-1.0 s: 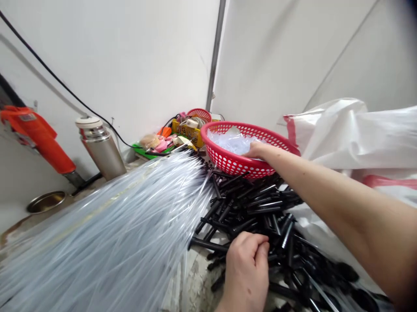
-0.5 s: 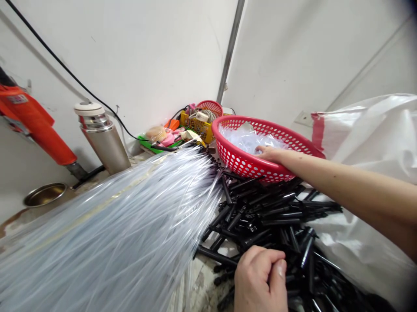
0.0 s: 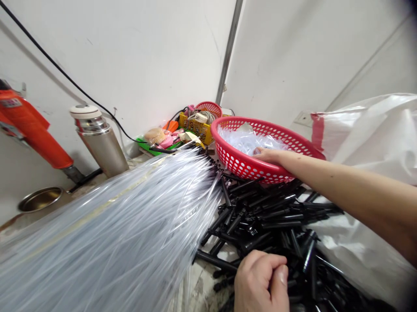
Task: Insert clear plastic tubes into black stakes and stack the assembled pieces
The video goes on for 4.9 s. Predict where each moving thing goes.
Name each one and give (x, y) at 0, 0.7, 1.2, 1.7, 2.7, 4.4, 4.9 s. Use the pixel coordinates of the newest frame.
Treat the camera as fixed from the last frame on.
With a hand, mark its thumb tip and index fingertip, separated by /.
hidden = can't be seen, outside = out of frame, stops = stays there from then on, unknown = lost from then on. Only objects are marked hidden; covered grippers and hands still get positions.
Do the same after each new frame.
bunch of short clear tubes: hidden (264, 149) (284, 133) hidden hidden hidden hidden
left hand: (277, 269)/(289, 266) (273, 263)/(284, 261) (273, 263)/(284, 261) (279, 256)/(273, 242) outside outside outside
right hand: (252, 157)/(254, 156) (257, 151)/(257, 150) (280, 123)/(278, 124) unknown

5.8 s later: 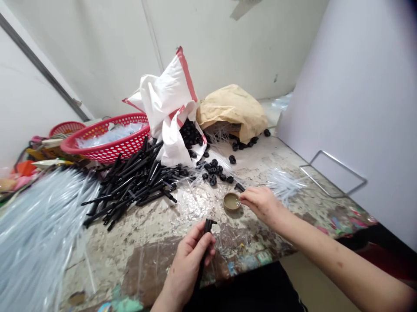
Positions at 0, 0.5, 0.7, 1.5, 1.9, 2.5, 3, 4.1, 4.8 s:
black plastic stake: (203, 253) (205, 254) (206, 254) (201, 256) (201, 258) (202, 260) (138, 254) (125, 249) (125, 249)
black plastic stake: hidden hidden hidden (167, 197) (167, 197) (167, 197) (163, 200) (186, 245) (144, 259)
short clear tube: (237, 199) (230, 200) (230, 200) (215, 222) (212, 227) (212, 237) (153, 230) (142, 219) hidden
left hand: (210, 233)/(211, 223) (211, 235)/(213, 229) (211, 236)/(213, 229) (204, 236)/(206, 222) (206, 239)/(206, 223) (208, 248)/(209, 229) (144, 241)/(147, 229) (181, 223)/(179, 209) (149, 240)/(152, 234)
right hand: (241, 199)/(240, 203) (236, 197)/(238, 203) (237, 198)/(237, 203) (225, 221)/(221, 225) (221, 230)/(215, 233) (218, 238)/(216, 248) (175, 206)/(176, 202) (206, 253)/(202, 254) (174, 215)/(171, 217)

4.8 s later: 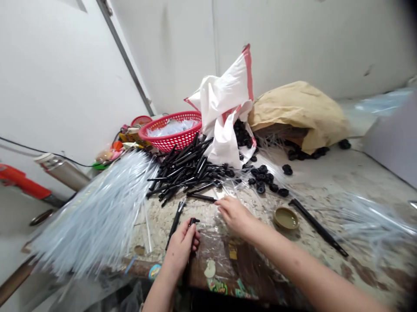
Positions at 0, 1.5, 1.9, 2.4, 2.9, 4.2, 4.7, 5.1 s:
black plastic stake: (192, 238) (172, 216) (166, 217) (159, 229) hidden hidden hidden hidden
black plastic stake: (203, 198) (200, 203) (195, 224) (191, 248) (173, 238) stops
black plastic stake: hidden hidden hidden hidden hidden (190, 181) (229, 172) (234, 196)
round black cap with tube: hidden (216, 192) (229, 206) stops
left hand: (197, 224)/(198, 219) (173, 220)/(165, 207) (172, 218)/(165, 209) (184, 225)/(185, 216) (175, 226)/(180, 217) (150, 236)/(150, 226) (155, 232)/(149, 223) (191, 227)/(193, 218)
right hand: (220, 209)/(216, 210) (206, 210)/(198, 211) (203, 245)/(193, 243) (205, 199)/(197, 193) (210, 191)/(210, 192) (188, 187)/(184, 184) (216, 176)/(217, 174) (227, 198)/(224, 192)

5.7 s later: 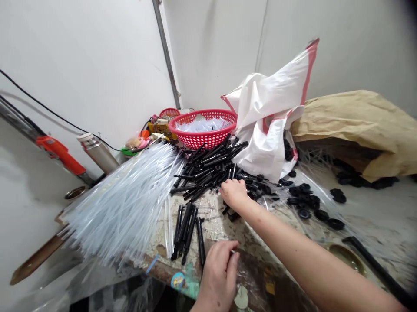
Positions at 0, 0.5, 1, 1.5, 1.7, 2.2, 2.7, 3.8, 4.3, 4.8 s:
black plastic stake: hidden hidden (173, 213) (175, 220) (179, 223) stops
black plastic stake: hidden (240, 210) (239, 214) (254, 194) (300, 211) (282, 260) (308, 288) (324, 297) (311, 294) (309, 292)
short clear tube: hidden hidden hidden hidden hidden hidden hidden outside (362, 255) (368, 266)
left hand: (232, 254)/(239, 246) (214, 216)/(199, 194) (179, 220)/(168, 204) (175, 220)/(170, 212) (210, 226)/(202, 203) (286, 267)/(274, 241) (323, 284)/(309, 272) outside/(326, 278) (322, 292)/(313, 276) (318, 287)/(302, 261)
right hand: (220, 189)/(223, 191) (245, 176)/(244, 183) (240, 211)/(235, 205) (254, 201)/(248, 195) (301, 203)/(289, 201) (406, 284)/(376, 283) outside outside (377, 261)/(364, 261) (380, 271)/(371, 273)

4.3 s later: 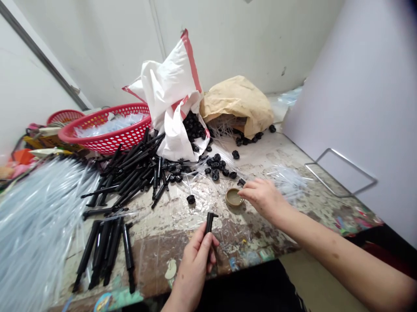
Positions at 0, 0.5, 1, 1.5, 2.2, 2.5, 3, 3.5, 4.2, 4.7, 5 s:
black plastic stake: (208, 240) (206, 240) (202, 243) (203, 245) (152, 247) (135, 248) (128, 245) (129, 254) stops
black plastic stake: (256, 197) (256, 197) (256, 197) (256, 197) (256, 197) (253, 195) (242, 193) (184, 237) (193, 236) (194, 241) (192, 242)
short clear tube: (238, 194) (233, 201) (221, 214) (217, 220) (214, 227) (155, 220) (145, 219) stops
short clear tube: hidden hidden hidden hidden hidden hidden hidden hidden (258, 187) (239, 192) (236, 196)
left hand: (212, 234)/(214, 226) (208, 233)/(207, 219) (203, 236)/(202, 221) (205, 242)/(207, 226) unknown
right hand: (244, 194)/(240, 197) (237, 201)/(235, 204) (225, 216)/(223, 220) (220, 226)/(216, 231) (222, 222)/(216, 228) (260, 197)/(258, 194) (251, 206)/(245, 210) (252, 201)/(248, 209) (265, 183)/(263, 188) (244, 190)/(244, 195) (240, 195)/(241, 199)

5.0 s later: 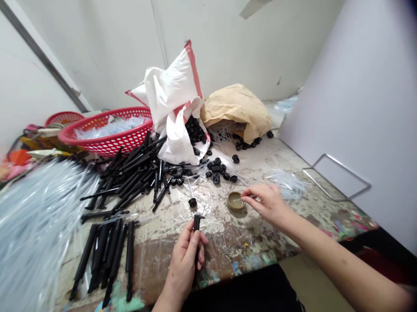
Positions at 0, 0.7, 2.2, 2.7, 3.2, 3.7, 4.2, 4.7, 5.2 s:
black plastic stake: (195, 244) (197, 254) (195, 261) (199, 300) (207, 304) (199, 293) (102, 259) (111, 257) (115, 267)
short clear tube: (239, 198) (210, 225) (205, 238) (207, 264) (208, 269) (197, 267) (116, 228) hidden hidden
left hand: (199, 231)/(198, 221) (198, 243)/(199, 228) (195, 257)/(199, 238) (199, 290)/(205, 294) (202, 297)/(212, 307) (190, 294)/(199, 302) (96, 257)/(98, 252) (128, 248)/(122, 232) (157, 233)/(158, 219)
right hand: (244, 198)/(244, 202) (216, 222)/(216, 227) (206, 242)/(203, 252) (210, 264)/(215, 275) (213, 272)/(215, 276) (196, 266)/(203, 272) (208, 243)/(210, 251) (168, 195)/(169, 194) (178, 197)/(176, 198)

